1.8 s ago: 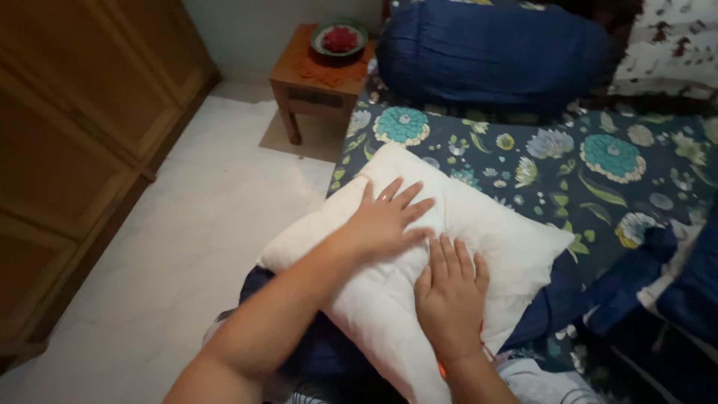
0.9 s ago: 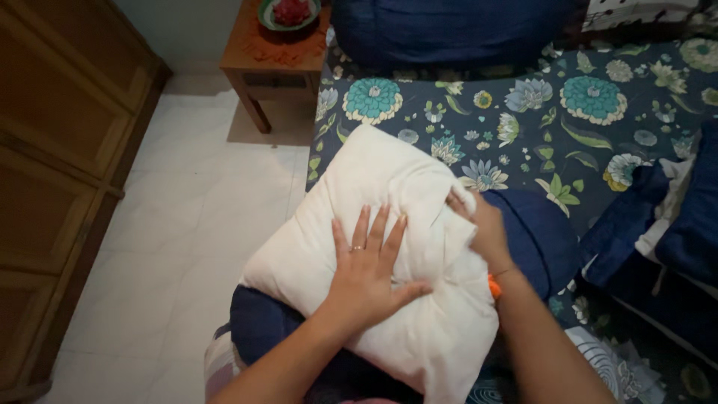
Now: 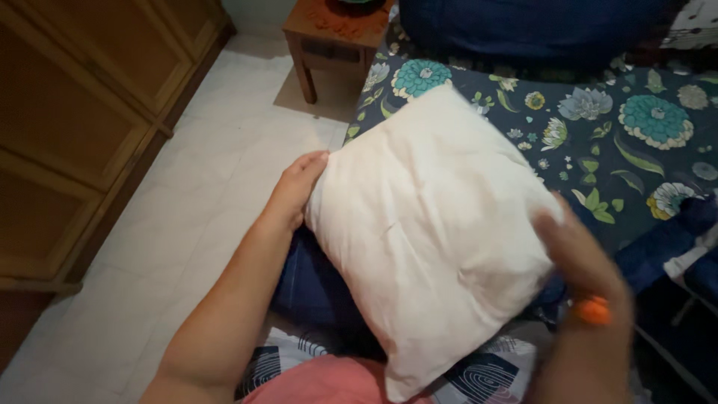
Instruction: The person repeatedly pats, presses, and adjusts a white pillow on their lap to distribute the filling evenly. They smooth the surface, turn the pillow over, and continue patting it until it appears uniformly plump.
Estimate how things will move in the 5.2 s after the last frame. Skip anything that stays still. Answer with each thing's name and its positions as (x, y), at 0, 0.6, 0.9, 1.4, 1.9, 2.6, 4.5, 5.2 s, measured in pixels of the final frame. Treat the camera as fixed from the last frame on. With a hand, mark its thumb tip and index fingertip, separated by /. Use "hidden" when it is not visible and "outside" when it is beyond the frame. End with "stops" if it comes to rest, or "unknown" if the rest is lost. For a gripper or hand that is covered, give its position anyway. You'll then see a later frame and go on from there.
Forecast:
white pillow: (432, 230) (425, 275) (431, 269) (432, 273) (440, 276) (434, 273) (451, 288) (448, 289)
navy zippered cushion cover: (702, 272) (702, 272) (702, 272) (702, 272) (702, 272) outside (313, 199) (300, 205)
left hand: (323, 158)/(331, 157) (335, 159)/(333, 144) (353, 148)/(355, 131) (386, 165)/(379, 154) (362, 164)/(352, 152) (361, 168)/(354, 153) (243, 171)/(265, 147) (247, 168)/(275, 146)
right hand: (532, 215)/(530, 198) (572, 212)/(529, 225) (569, 184)/(567, 168) (534, 182)/(519, 199) (534, 194)/(545, 183) outside (509, 198)/(512, 162) (521, 189)/(501, 184)

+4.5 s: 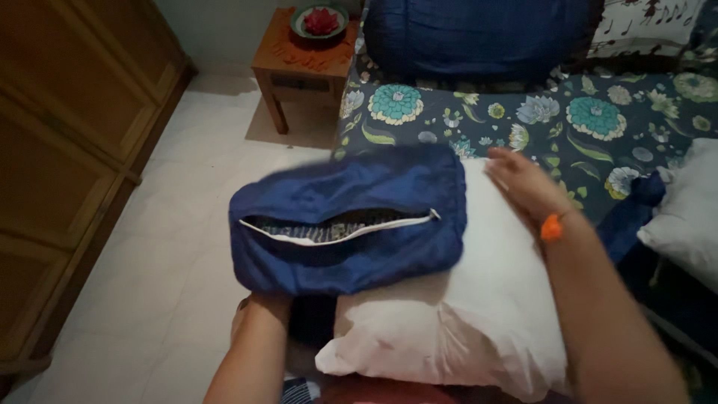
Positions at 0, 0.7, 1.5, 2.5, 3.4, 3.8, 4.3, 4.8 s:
white pillow: (471, 292) (467, 294) (623, 280) (592, 272) (514, 275) (476, 280) (481, 287) (442, 309)
navy zippered cushion cover: (350, 222) (339, 229) (466, 195) (360, 250) (326, 239) (322, 239) (324, 241) (409, 182)
left hand: (261, 207)/(277, 182) (265, 203)/(287, 180) (294, 192)/(318, 177) (280, 291)/(281, 256) (370, 236)/(375, 230) (372, 245)/(385, 230) (380, 216)/(385, 207) (415, 147)/(420, 136)
right hand: (505, 203)/(501, 171) (517, 193)/(497, 192) (639, 231)/(631, 214) (560, 218)/(559, 208) (524, 178)/(533, 179) (452, 166)/(468, 153) (463, 173)/(474, 167) (397, 206)/(406, 192)

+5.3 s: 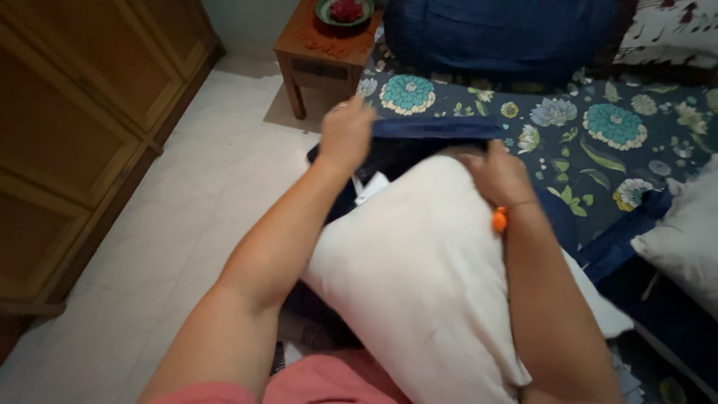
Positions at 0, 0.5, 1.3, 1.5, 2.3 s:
white pillow: (432, 275) (431, 276) (460, 265) (455, 262) (482, 258)
navy zippered cushion cover: (404, 146) (391, 164) (368, 186) (366, 186) (356, 185)
left hand: (368, 121)/(372, 119) (325, 163)/(327, 144) (335, 189)/(338, 181) (335, 191)/(337, 184) (335, 199)/(329, 179)
right hand: (460, 153)/(487, 145) (479, 164)/(490, 161) (365, 253)/(345, 220) (327, 300)/(293, 257) (346, 221)/(350, 207)

